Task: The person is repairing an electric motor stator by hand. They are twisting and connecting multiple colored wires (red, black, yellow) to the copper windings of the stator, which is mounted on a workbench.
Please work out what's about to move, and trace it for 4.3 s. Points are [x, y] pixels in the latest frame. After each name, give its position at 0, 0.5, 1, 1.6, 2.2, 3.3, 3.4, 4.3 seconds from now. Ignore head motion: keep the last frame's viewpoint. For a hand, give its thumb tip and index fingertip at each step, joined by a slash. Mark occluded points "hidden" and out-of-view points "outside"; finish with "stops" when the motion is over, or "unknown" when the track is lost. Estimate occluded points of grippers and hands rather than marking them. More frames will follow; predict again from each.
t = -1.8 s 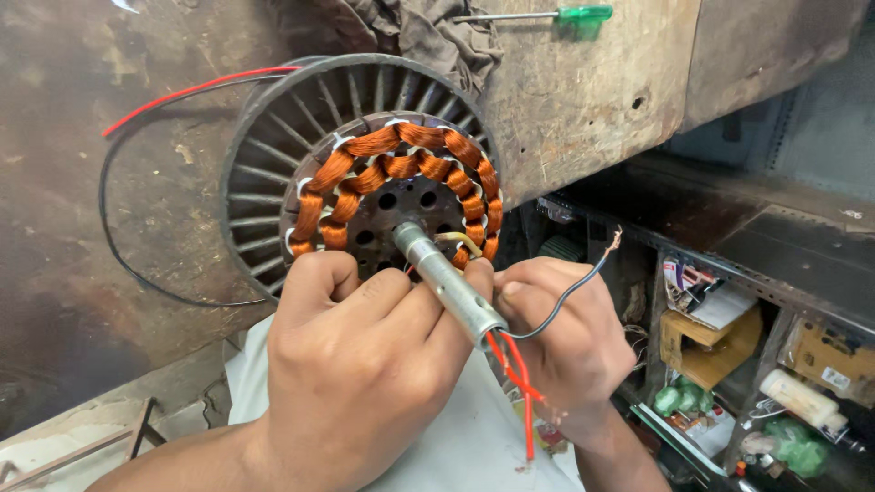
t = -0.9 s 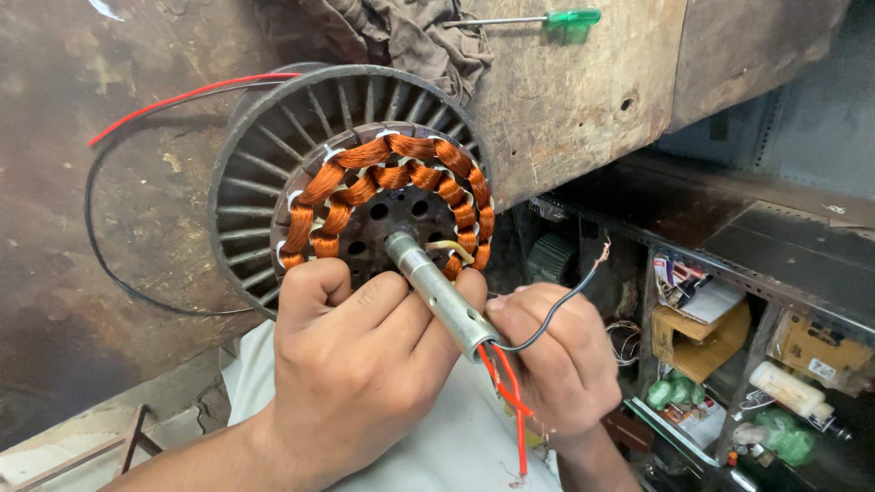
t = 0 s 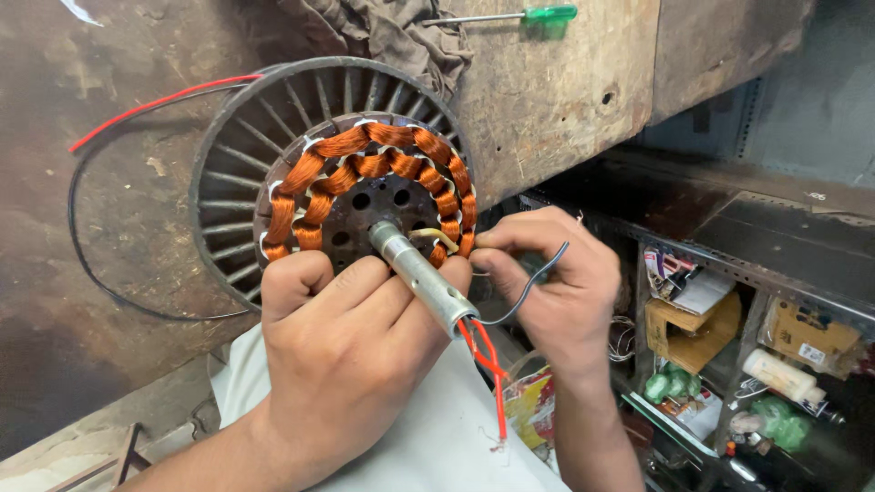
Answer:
left hand: [451, 288]/[458, 258] [456, 293]/[451, 250] [459, 294]/[454, 253] [451, 287]/[453, 247] [462, 283]/[456, 248] [451, 287]/[453, 238] [450, 291]/[457, 244] [467, 300]/[481, 255]
right hand: [475, 255]/[491, 241] [464, 297]/[478, 284] [473, 293]/[488, 272] [476, 322]/[490, 287] [465, 312]/[485, 287] [472, 282]/[482, 255] [473, 277]/[485, 263] [500, 287]/[501, 269]

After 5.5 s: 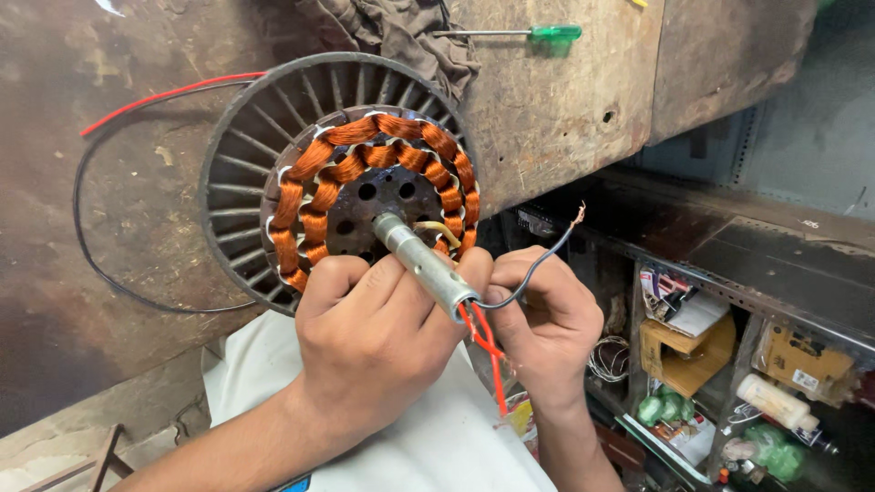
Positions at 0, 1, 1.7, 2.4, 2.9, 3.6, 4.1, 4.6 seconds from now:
left hand: [462, 291]/[472, 247] [451, 276]/[467, 239] [459, 276]/[463, 241] [448, 295]/[463, 243] [450, 310]/[464, 251] [465, 285]/[467, 240] [458, 278]/[463, 239] [462, 278]/[467, 238]
right hand: [487, 291]/[490, 281] [503, 257]/[512, 245] [498, 256]/[503, 240] [483, 289]/[489, 275] [484, 281]/[490, 269] [484, 287]/[483, 273] [482, 289]/[496, 286] [472, 271]/[471, 256]

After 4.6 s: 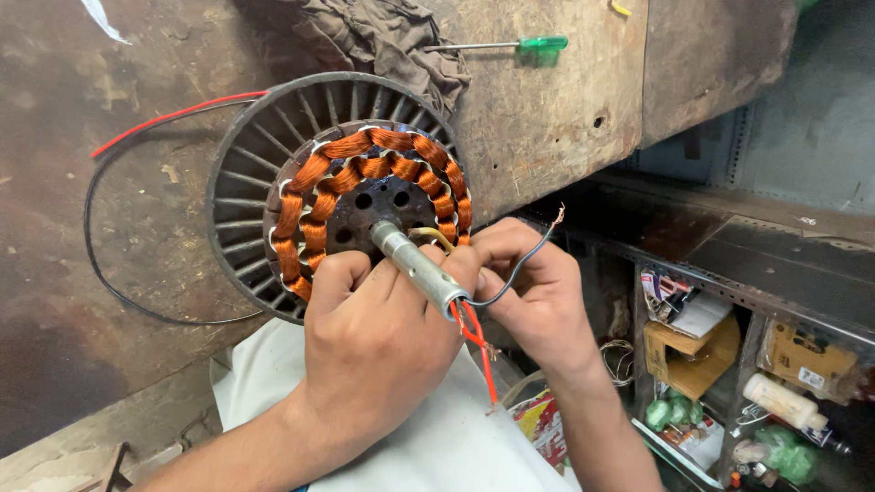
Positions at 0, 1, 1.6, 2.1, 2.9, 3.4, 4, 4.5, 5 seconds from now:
left hand: [458, 282]/[461, 243] [458, 290]/[451, 268] [458, 294]/[459, 257] [447, 302]/[449, 281] [453, 295]/[463, 260] [451, 294]/[467, 255] [443, 297]/[463, 249] [450, 290]/[464, 258] [447, 287]/[462, 253]
right hand: [468, 276]/[467, 261] [490, 273]/[504, 257] [490, 284]/[504, 273] [458, 286]/[465, 267] [456, 286]/[462, 274] [480, 272]/[474, 258] [478, 284]/[488, 266] [489, 273]/[521, 258] [472, 295]/[472, 273]

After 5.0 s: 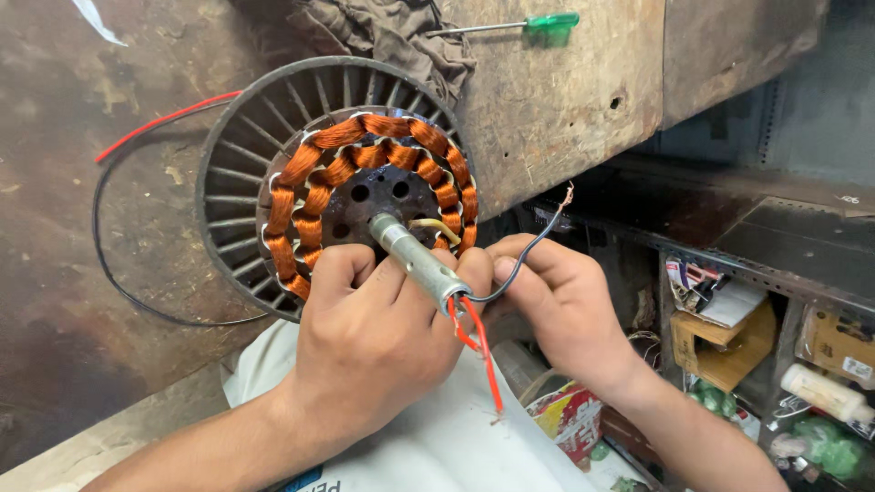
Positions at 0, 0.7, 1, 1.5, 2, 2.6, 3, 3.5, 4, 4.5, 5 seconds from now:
right hand: [484, 289]/[483, 266] [480, 267]/[479, 254] [491, 272]/[509, 260] [508, 268]/[519, 244] [478, 274]/[479, 265] [478, 278]/[485, 264] [490, 259]/[513, 244] [487, 267]/[485, 268] [480, 278]/[494, 252] [485, 269]/[508, 261] [483, 272]/[480, 273]

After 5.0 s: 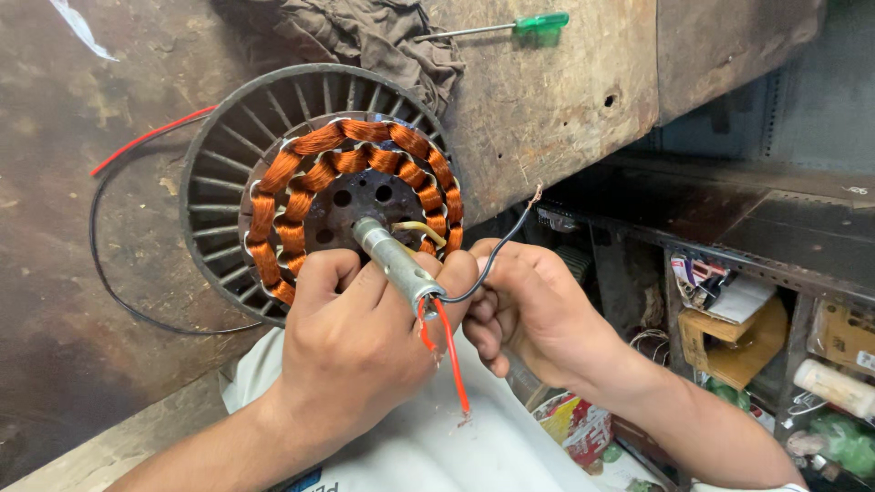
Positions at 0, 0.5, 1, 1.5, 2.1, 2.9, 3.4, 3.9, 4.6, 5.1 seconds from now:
left hand: [445, 287]/[460, 248] [450, 292]/[462, 246] [456, 299]/[447, 243] [431, 303]/[443, 243] [417, 312]/[433, 244] [393, 296]/[414, 221] [391, 290]/[398, 270] [383, 305]/[382, 288] [365, 305]/[364, 303] [373, 301]/[399, 243]
right hand: [476, 274]/[474, 275] [466, 275]/[489, 265] [457, 271]/[491, 258] [477, 274]/[482, 254] [474, 278]/[479, 257] [456, 254]/[482, 244] [452, 268]/[456, 248] [461, 269]/[440, 252] [434, 264]/[432, 246] [435, 271]/[434, 242]

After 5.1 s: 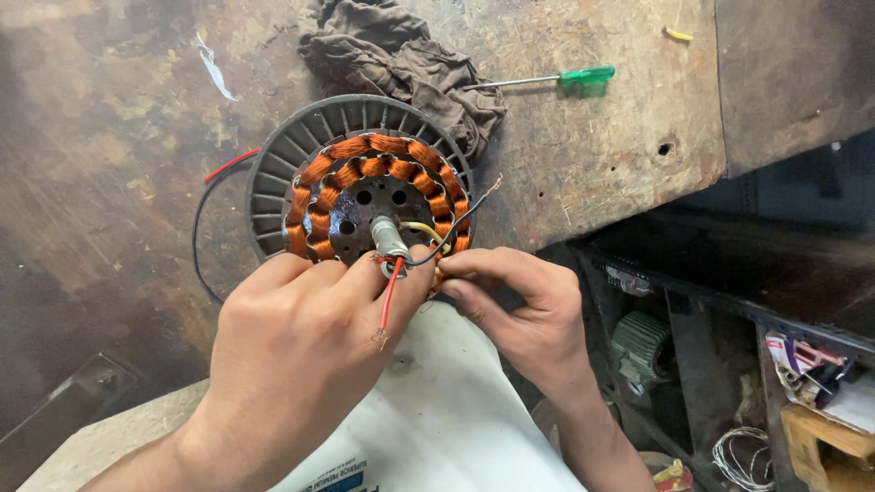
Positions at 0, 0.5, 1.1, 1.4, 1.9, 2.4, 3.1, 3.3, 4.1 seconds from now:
left hand: [386, 299]/[413, 249] [392, 303]/[417, 253] [365, 308]/[395, 262] [388, 287]/[384, 278] [365, 271]/[363, 277] [373, 269]/[372, 268] [378, 277]/[385, 276] [373, 279]/[386, 275] [390, 301]/[381, 267]
right hand: [452, 286]/[453, 258] [449, 278]/[453, 261] [454, 281]/[456, 255] [437, 289]/[442, 254] [437, 280]/[447, 262] [439, 285]/[452, 261] [430, 305]/[441, 270] [434, 308]/[445, 274] [438, 264]/[451, 257]

